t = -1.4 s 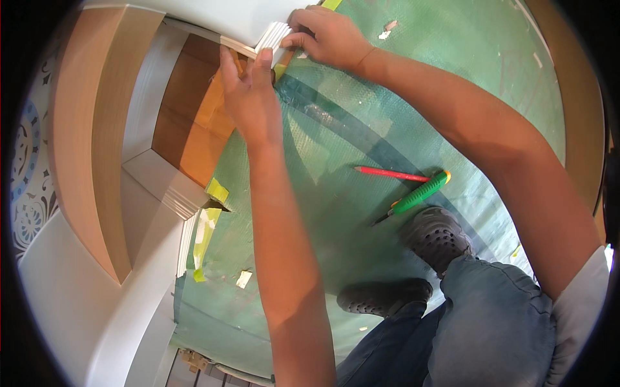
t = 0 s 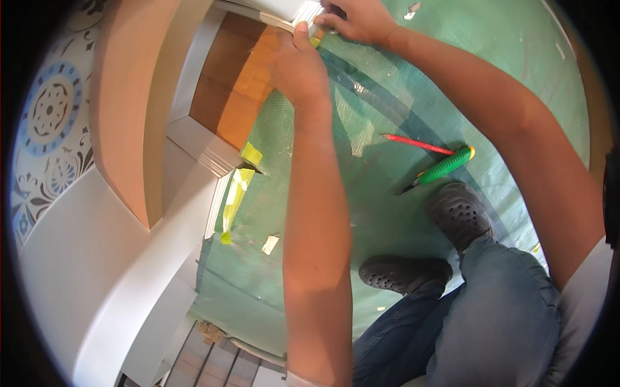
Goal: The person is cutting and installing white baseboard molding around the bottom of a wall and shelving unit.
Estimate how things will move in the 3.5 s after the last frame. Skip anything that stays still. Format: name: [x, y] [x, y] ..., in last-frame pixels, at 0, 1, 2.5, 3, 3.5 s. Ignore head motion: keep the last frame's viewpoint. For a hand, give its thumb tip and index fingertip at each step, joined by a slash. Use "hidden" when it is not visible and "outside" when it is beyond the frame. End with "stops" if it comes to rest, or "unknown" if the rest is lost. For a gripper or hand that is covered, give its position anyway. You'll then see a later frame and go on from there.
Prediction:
red pencil: [418, 144] [391, 144] hidden hidden [446, 167]
short white baseboard molding piece: [307, 15] [292, 30] stops
left hand: [302, 28]/[294, 36] [372, 307]/[368, 295] [386, 236]/[383, 231] [449, 118]/[442, 109] [436, 199]/[432, 194]
right hand: [320, 18]/[329, 9] [405, 144]/[396, 134] [449, 166]/[444, 161] [460, 157]/[461, 151] [429, 190]/[430, 183]

